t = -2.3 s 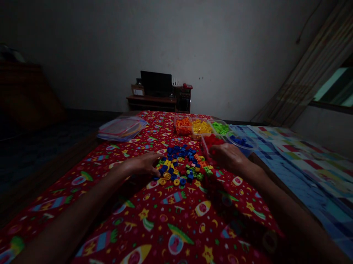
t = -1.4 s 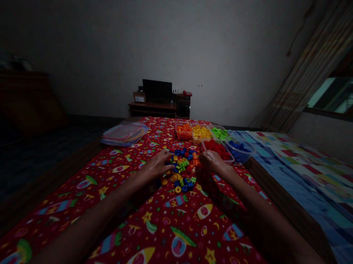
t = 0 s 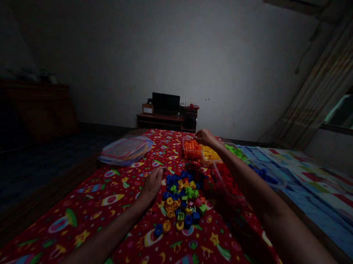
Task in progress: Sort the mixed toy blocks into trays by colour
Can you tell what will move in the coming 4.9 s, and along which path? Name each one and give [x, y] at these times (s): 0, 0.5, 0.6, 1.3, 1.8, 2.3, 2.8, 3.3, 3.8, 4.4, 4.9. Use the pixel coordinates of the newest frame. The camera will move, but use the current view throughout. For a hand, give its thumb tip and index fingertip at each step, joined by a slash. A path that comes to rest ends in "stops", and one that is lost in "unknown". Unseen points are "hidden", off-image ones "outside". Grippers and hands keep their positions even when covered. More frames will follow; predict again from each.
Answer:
orange toy block: hidden hidden hidden [208, 183] [197, 157] hidden hidden hidden hidden hidden hidden
left hand: [163, 169]/[167, 169] [164, 170]/[169, 171] [168, 172]/[172, 172] [208, 186]/[209, 178] [200, 162]/[197, 158] [204, 168]/[204, 171] [203, 199]/[201, 200] [200, 158]/[198, 161] [194, 156]/[192, 155] [188, 180]/[190, 177] [185, 185]/[191, 175]
right hand: [195, 138]/[196, 141] [210, 169]/[210, 171] [210, 166]/[210, 169] [211, 160]/[211, 163] [213, 162]/[210, 162] [213, 162]/[210, 162] [210, 167]/[207, 166] [210, 168]/[206, 168] [209, 168]/[206, 169] [200, 175]/[194, 171] [200, 178]/[197, 176]

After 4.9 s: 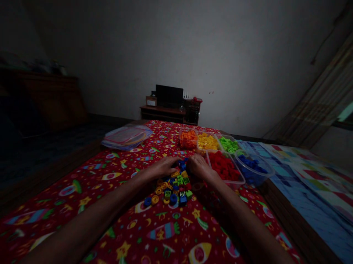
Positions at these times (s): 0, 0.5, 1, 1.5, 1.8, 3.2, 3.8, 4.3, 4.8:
left hand: [176, 170]/[183, 162] [180, 158]/[181, 154] [184, 157]/[181, 148] [185, 155]/[184, 154] [184, 158]/[184, 156] [172, 180]/[177, 178] [177, 169]/[182, 161] [184, 160]/[185, 156] [174, 155]/[173, 156]
right hand: [192, 165]/[189, 163] [193, 158]/[186, 154] [187, 164]/[176, 158] [215, 148]/[209, 146] [228, 151]/[224, 146] [195, 176]/[193, 172] [191, 169]/[187, 164] [182, 164]/[178, 160] [225, 156]/[222, 154]

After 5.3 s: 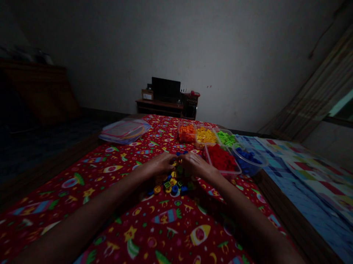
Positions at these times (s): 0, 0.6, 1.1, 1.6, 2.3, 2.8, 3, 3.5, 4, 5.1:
left hand: [173, 168]/[176, 166] [166, 154]/[168, 153] [169, 157]/[173, 154] [174, 155]/[174, 153] [176, 148]/[178, 147] [168, 148]/[170, 148] [165, 149]/[166, 149] [177, 161]/[178, 161] [178, 157]/[178, 156] [187, 128]/[186, 127]
right hand: [184, 163]/[181, 163] [171, 177]/[170, 173] [176, 175]/[173, 170] [189, 161]/[181, 154] [190, 154]/[185, 153] [209, 130]/[209, 126] [204, 130]/[203, 132] [189, 155]/[188, 158] [189, 161]/[185, 159] [181, 162]/[180, 160]

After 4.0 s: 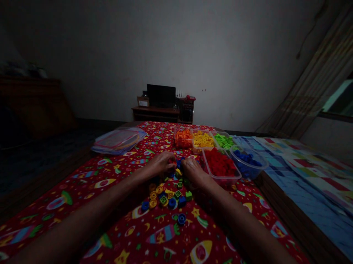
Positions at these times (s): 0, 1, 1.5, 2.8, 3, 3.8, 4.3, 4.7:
left hand: [175, 164]/[175, 163] [184, 133]/[182, 133] [181, 131]/[183, 131] [190, 131]/[189, 133] unknown
right hand: [187, 168]/[183, 166] [179, 169]/[177, 167] [179, 171]/[177, 168] [179, 170]/[176, 165] [179, 170]/[177, 166] [186, 169]/[179, 165] [186, 164]/[181, 163] [179, 160]/[177, 159]

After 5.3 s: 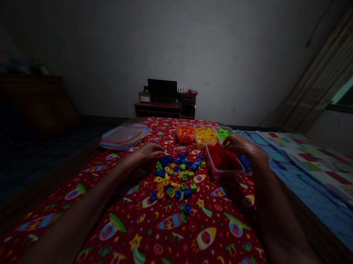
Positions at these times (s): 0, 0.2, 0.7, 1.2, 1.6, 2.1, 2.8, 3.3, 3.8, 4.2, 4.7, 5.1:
bunch of blue toy blocks: hidden [176, 159] [175, 160] [178, 158] [174, 155] [174, 155] [235, 133] hidden hidden hidden hidden hidden
blue toy blocks: hidden hidden hidden hidden hidden hidden hidden [168, 158] [168, 157] [174, 155] [178, 152] [181, 151]
left hand: [163, 153]/[164, 154] [166, 157]/[167, 156] [167, 160]/[171, 157] [171, 162]/[178, 158] [173, 158]/[175, 154] [176, 159]/[177, 159] [172, 158]/[174, 153] [166, 157]/[169, 152] [167, 159]/[172, 155] [175, 155]/[175, 150] [177, 150]/[177, 147] [180, 148]/[177, 142]
right hand: [227, 147]/[224, 148] [217, 140]/[214, 142] [184, 163]/[182, 164] [185, 159]/[182, 156] [183, 160]/[181, 161] [175, 158]/[171, 151] [237, 135]/[232, 133] [209, 142]/[205, 144] unknown

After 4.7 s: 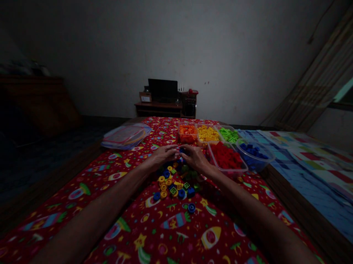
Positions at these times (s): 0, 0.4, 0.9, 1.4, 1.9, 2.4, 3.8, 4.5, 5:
blue toy blocks: [180, 151] [184, 150] [253, 136] hidden hidden hidden hidden hidden hidden
left hand: [180, 149]/[179, 146] [182, 147]/[179, 141] [174, 144]/[175, 143] [169, 148]/[170, 147] [165, 163]/[169, 160] [164, 163]/[166, 162] [163, 151]/[164, 151] [157, 167]/[162, 163] [156, 166]/[159, 165]
right hand: [180, 155]/[178, 148] [183, 152]/[179, 147] [250, 139]/[250, 136] [214, 141]/[211, 145] [187, 162]/[184, 161] [180, 161]/[177, 160] [256, 140]/[255, 137] [188, 153]/[183, 153] [176, 158]/[174, 159]

